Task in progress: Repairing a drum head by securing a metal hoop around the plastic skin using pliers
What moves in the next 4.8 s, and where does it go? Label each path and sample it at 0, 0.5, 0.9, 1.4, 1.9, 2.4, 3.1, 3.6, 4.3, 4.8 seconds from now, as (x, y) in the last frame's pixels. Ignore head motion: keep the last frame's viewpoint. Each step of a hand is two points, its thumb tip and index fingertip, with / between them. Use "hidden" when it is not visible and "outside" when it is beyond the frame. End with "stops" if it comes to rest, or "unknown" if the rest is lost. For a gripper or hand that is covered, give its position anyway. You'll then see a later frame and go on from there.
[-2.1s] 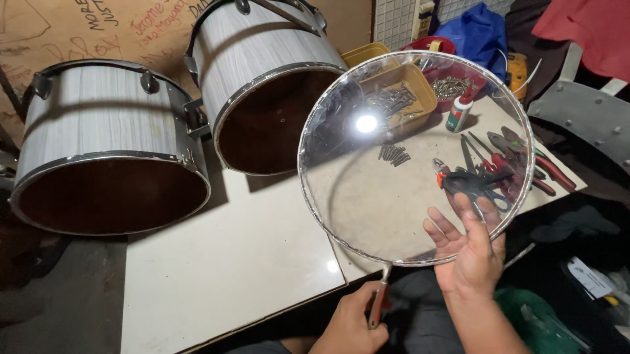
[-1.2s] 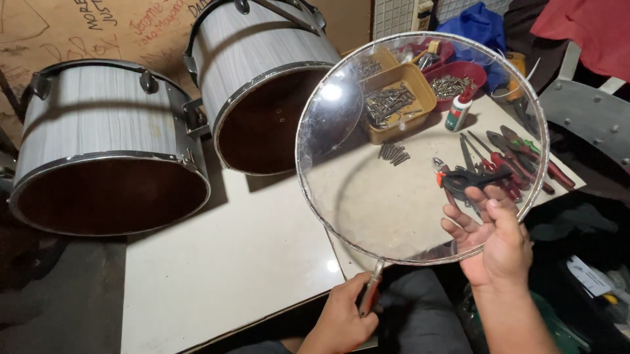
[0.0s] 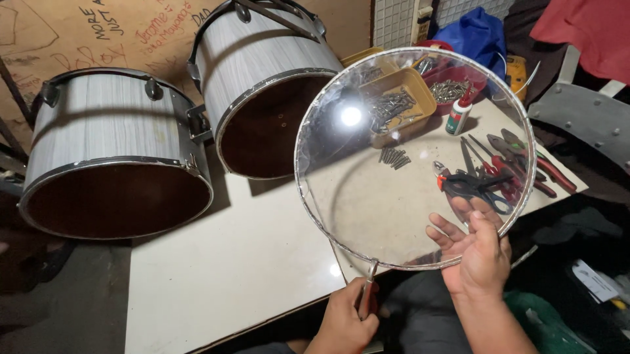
clear drum head with metal hoop: (415, 158) (415, 158) (411, 154) (405, 153) (406, 151) (405, 159) (383, 174) (388, 170) (411, 152) (414, 156)
left hand: (368, 315)/(366, 308) (382, 310)/(380, 307) (376, 306)/(382, 299) (366, 315)/(381, 292) (366, 312)/(366, 305) (374, 312)/(375, 297) (368, 304)/(370, 290) (372, 307)/(357, 304) (370, 305)/(361, 308) (378, 311)/(378, 304)
right hand: (473, 216)/(474, 200) (471, 218)/(470, 204) (465, 218)/(466, 202) (466, 224)/(455, 211) (479, 203)/(475, 185) (472, 211)/(469, 194) (457, 213)/(453, 199) (456, 212)/(453, 197) (467, 223)/(465, 203) (466, 222)/(466, 203)

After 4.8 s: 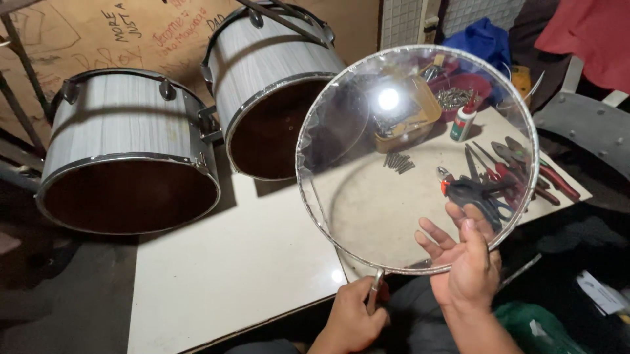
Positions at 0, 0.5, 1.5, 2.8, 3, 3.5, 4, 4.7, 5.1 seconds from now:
clear drum head with metal hoop: (417, 159) (422, 164) (412, 165) (410, 161) (421, 162) (417, 161) (419, 161) (416, 164) (417, 174)
red-handled locking pliers: (375, 292) (378, 291) (366, 293) (364, 289) (365, 285) (365, 288) (369, 288) (362, 288) (371, 293)
left hand: (379, 311)/(379, 304) (381, 309)/(387, 300) (377, 314)/(370, 303) (369, 303)/(363, 300) (370, 302)/(366, 299) (374, 306)/(362, 302) (373, 304)/(376, 300) (366, 302)/(365, 300) (378, 311)/(371, 305)
right hand: (468, 225)/(468, 206) (468, 227)/(469, 211) (497, 212)/(492, 200) (479, 211)/(476, 200) (486, 218)/(483, 205) (484, 218)/(481, 207) (480, 222)/(479, 208) (447, 239)/(443, 216) (443, 243)/(441, 222)

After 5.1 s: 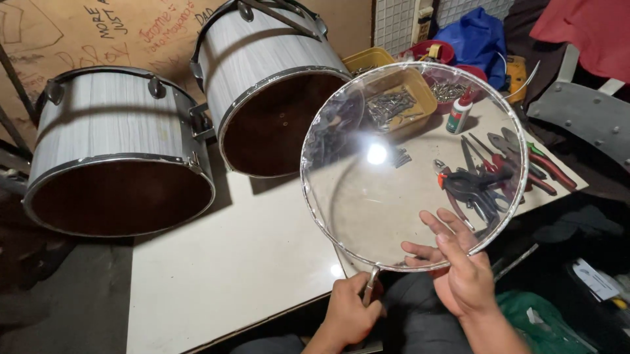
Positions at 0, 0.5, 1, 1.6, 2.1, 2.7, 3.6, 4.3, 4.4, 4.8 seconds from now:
clear drum head with metal hoop: (413, 166) (428, 165) (419, 172) (421, 196) (406, 213) (397, 208) (423, 167) (424, 165) (421, 167) (408, 182)
red-handled locking pliers: (370, 288) (373, 290) (367, 295) (370, 329) (376, 314) (363, 320) (377, 314) (372, 307) stops
left hand: (377, 305)/(371, 300) (379, 303)/(368, 305) (383, 304)/(380, 305) (385, 331)/(388, 340) (385, 353)/(391, 325) (363, 352)/(375, 313) (377, 340)/(387, 304) (373, 332)/(373, 323) (374, 330)/(378, 314) (374, 330)/(380, 302)
right hand: (441, 235)/(439, 215) (435, 249)/(437, 226) (424, 250)/(428, 228) (430, 257)/(440, 225) (414, 265)/(423, 236) (471, 214)/(453, 205) (496, 221)/(496, 200) (491, 221)/(492, 200) (490, 220)/(491, 199) (480, 220)/(478, 203)

